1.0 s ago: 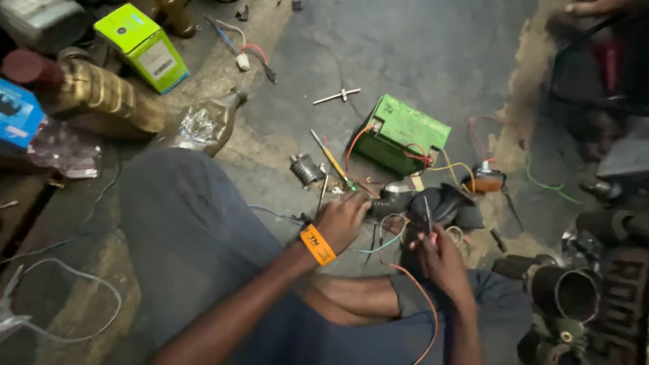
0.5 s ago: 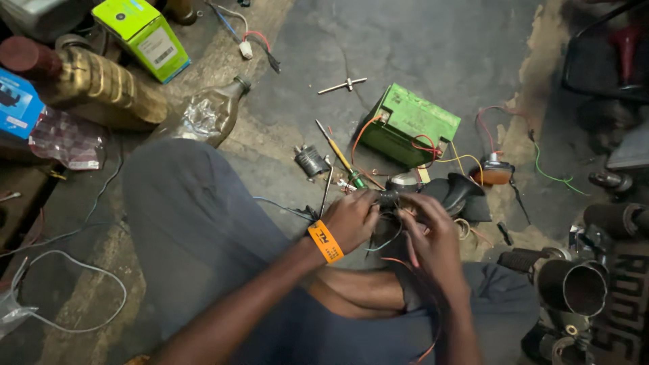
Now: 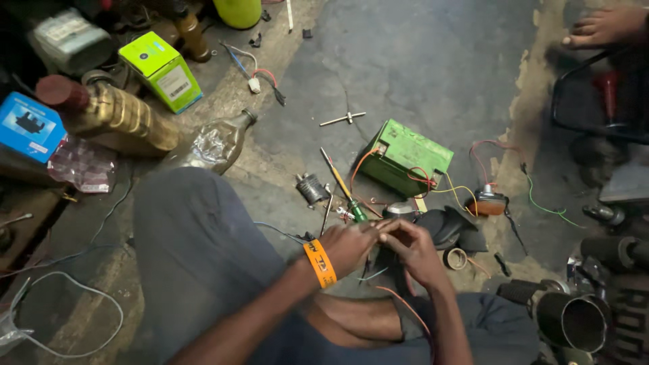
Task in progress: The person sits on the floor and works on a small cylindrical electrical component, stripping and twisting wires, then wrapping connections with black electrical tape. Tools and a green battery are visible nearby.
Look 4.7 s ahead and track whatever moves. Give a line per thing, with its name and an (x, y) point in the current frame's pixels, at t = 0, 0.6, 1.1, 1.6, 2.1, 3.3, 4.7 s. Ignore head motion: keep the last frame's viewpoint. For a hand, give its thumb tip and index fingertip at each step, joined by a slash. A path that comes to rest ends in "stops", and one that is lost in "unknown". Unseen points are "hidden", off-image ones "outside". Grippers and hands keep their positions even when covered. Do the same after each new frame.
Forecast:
long blue wire: (274, 229) (306, 237) (336, 245) (229, 251) (185, 243) (194, 265) (383, 284)
long orange wire: (409, 306) (409, 306) outside (196, 321) (17, 264) hidden (384, 151)
left hand: (367, 243)/(374, 231) (371, 226)/(362, 206) (321, 296)/(326, 250) (104, 349)/(108, 318) outside (174, 287)/(175, 272) (350, 155)/(358, 154)
right hand: (383, 237)/(381, 235) (374, 231)/(376, 222) (391, 228)/(394, 220) (396, 235)/(399, 223) (380, 243)/(377, 229) (222, 276)/(230, 259) (424, 223)/(410, 235)

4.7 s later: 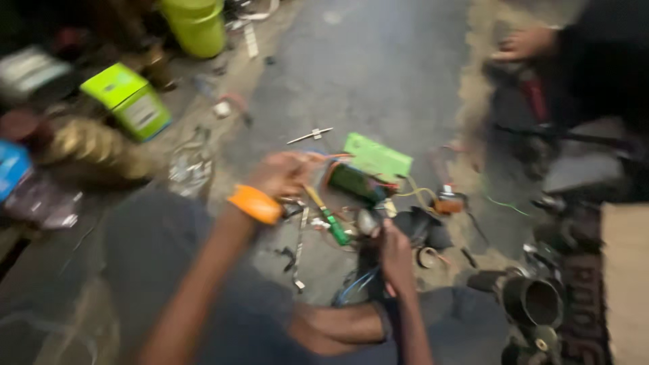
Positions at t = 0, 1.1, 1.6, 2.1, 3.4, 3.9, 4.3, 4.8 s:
long blue wire: (353, 286) (321, 263) (300, 166) (215, 290) (253, 199) (261, 283) (252, 256) (348, 239)
long orange wire: (330, 157) (406, 167) (453, 228) hidden (359, 209) (365, 224) (328, 188) (328, 193)
left hand: (307, 169)/(315, 168) (291, 167)/(296, 157) (229, 138)/(240, 124) (204, 118)/(206, 119) (335, 162)/(335, 160) (334, 181)/(337, 178) (369, 219)/(363, 218) (369, 211)/(373, 213)
right hand: (386, 226)/(376, 241) (388, 237)/(388, 223) (516, 297)/(531, 273) unknown

